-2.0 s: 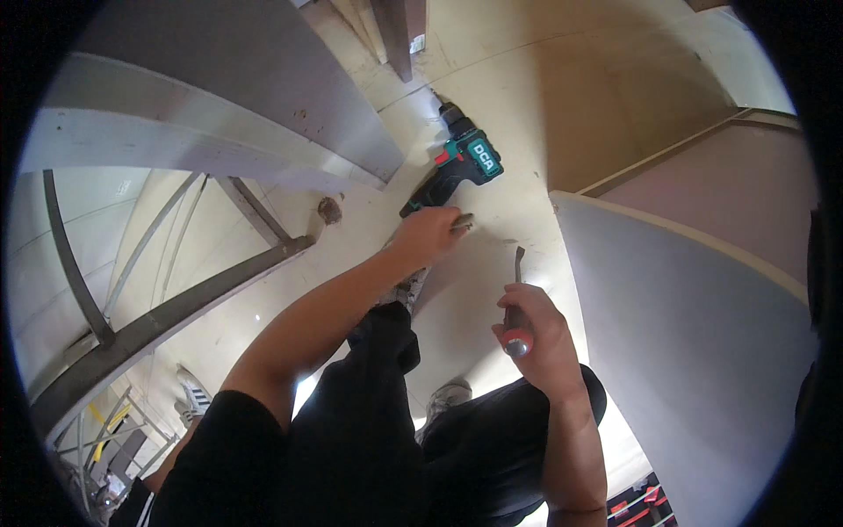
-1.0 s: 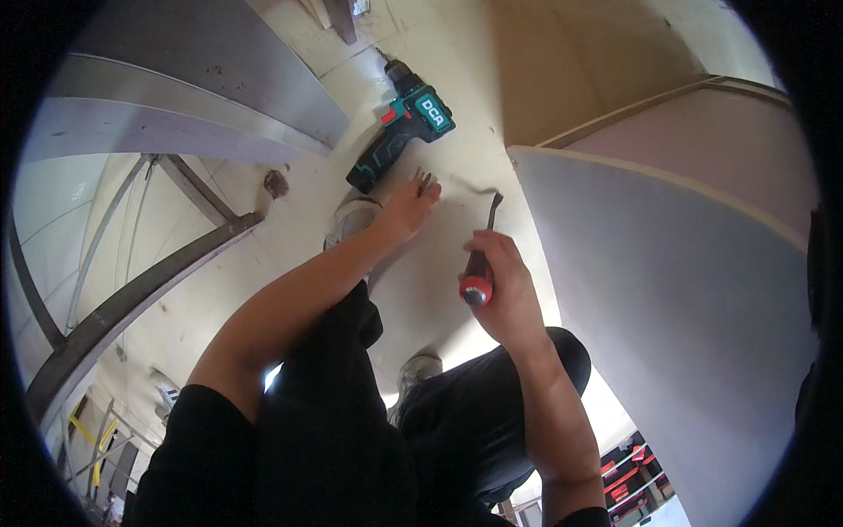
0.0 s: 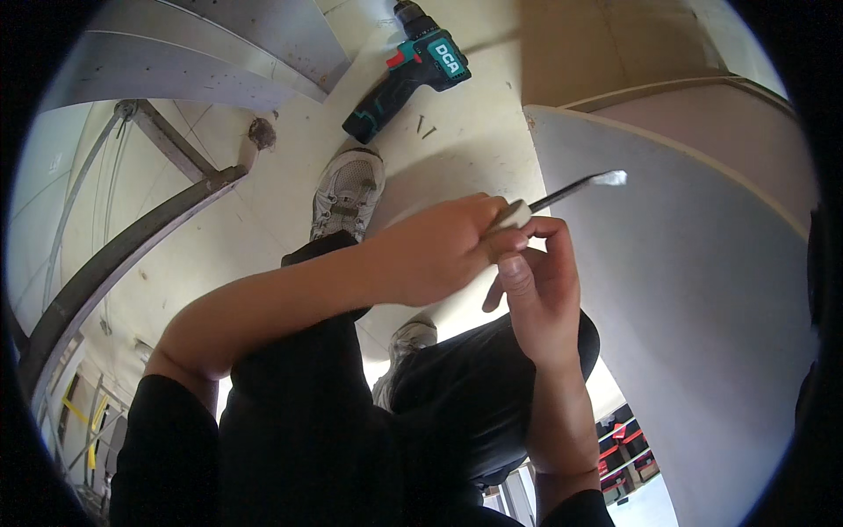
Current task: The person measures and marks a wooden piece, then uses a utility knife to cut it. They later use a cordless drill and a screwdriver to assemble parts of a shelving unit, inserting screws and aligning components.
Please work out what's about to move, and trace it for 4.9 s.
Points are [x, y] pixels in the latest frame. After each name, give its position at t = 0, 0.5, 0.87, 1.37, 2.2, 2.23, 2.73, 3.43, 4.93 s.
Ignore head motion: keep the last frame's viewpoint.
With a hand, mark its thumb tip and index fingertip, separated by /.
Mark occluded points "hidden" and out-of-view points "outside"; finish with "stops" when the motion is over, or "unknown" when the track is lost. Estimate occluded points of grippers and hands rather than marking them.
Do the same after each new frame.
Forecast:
pry bar with red and black handle: [537, 206] [549, 223] [499, 183] [490, 182] [514, 157] [514, 157] [541, 195] [560, 279] [509, 304]
folded bundle of beige strips: [508, 220] [501, 237] [543, 244] [513, 231] [530, 226] [531, 223] [535, 264] [526, 321] [442, 374]
left hand: [515, 240]/[495, 240] [490, 266]/[475, 234] [495, 293]/[474, 233] [473, 247]/[465, 219] [484, 246]/[466, 223] [486, 244]/[467, 222] [498, 285]/[479, 246] [480, 363]/[489, 313] [422, 383]/[446, 361]
right hand: [502, 254]/[516, 234] [494, 254]/[504, 214] [558, 249]/[573, 228] [530, 231]/[512, 213] [551, 249]/[534, 212] [556, 250]/[540, 211] [543, 284]/[563, 246] [556, 341]/[529, 297] [462, 394]/[460, 370]

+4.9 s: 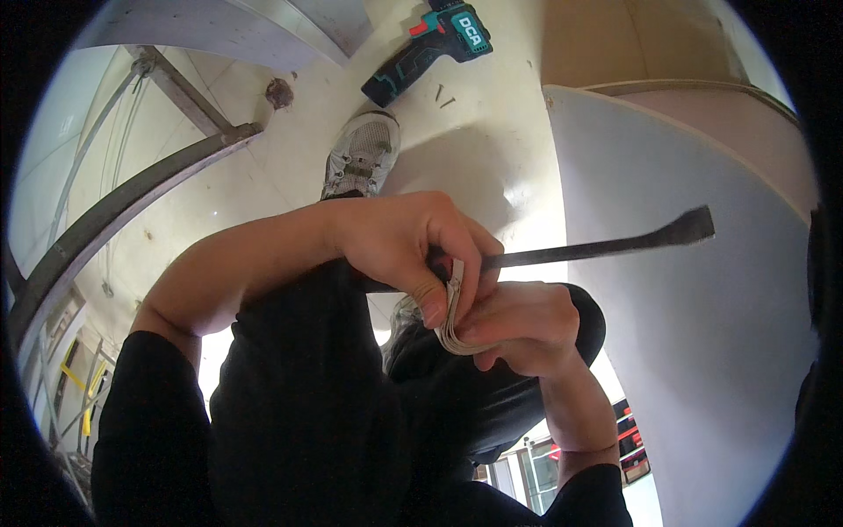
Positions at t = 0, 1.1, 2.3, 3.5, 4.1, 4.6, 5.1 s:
pry bar with red and black handle: [527, 258] [542, 151] stops
folded bundle of beige strips: [450, 332] [529, 222] [495, 264] [495, 289] [458, 333] [461, 315] [453, 307]
left hand: [431, 337]/[456, 318] [521, 148]/[523, 150] [554, 209]/[557, 183] [486, 331]/[519, 281] [462, 380]/[486, 339] [560, 201]/[562, 289] [541, 184]/[559, 279]
right hand: [469, 356]/[470, 329] [529, 255]/[541, 241] [490, 308]/[506, 278] [498, 335]/[507, 317] [485, 343]/[448, 376] [457, 337]/[461, 309] [457, 326]/[461, 312]

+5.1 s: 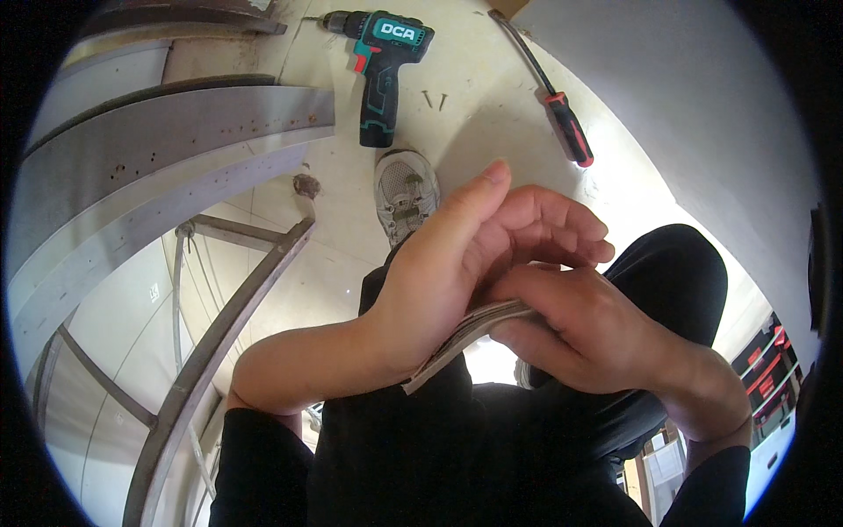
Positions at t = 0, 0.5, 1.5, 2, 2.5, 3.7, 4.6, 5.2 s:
pry bar with red and black handle: [549, 90] [549, 90] [549, 90] [549, 90] [549, 90] [549, 90] [543, 81] [483, 117]
folded bundle of beige strips: [469, 329] [474, 304] [519, 255] [542, 200] [538, 161] [565, 152] [467, 116] [497, 149]
left hand: [485, 151]/[597, 235] [476, 167]/[570, 259] [494, 80]/[564, 167] [515, 238]/[508, 202] [526, 180]/[520, 161] [543, 209]/[533, 150] [461, 130]/[474, 143] [490, 153]/[506, 168]
right hand: [494, 343]/[502, 323] [486, 324]/[500, 303] [537, 266]/[553, 242] [550, 222]/[570, 205] [550, 183]/[566, 168] [575, 171]/[589, 149] [545, 124]/[566, 96] [502, 143]/[506, 128]

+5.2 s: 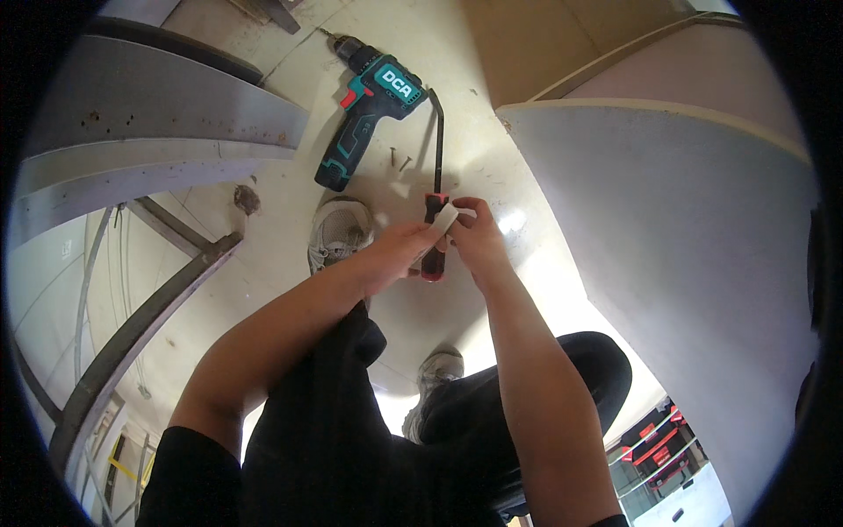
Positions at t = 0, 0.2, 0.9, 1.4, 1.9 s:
pry bar with red and black handle: [437, 188] [430, 179] [453, 193] stops
right hand: [447, 218]/[454, 204] [459, 212]/[450, 201] [452, 225]/[445, 180] [456, 213]/[448, 189] [464, 191]/[448, 178]

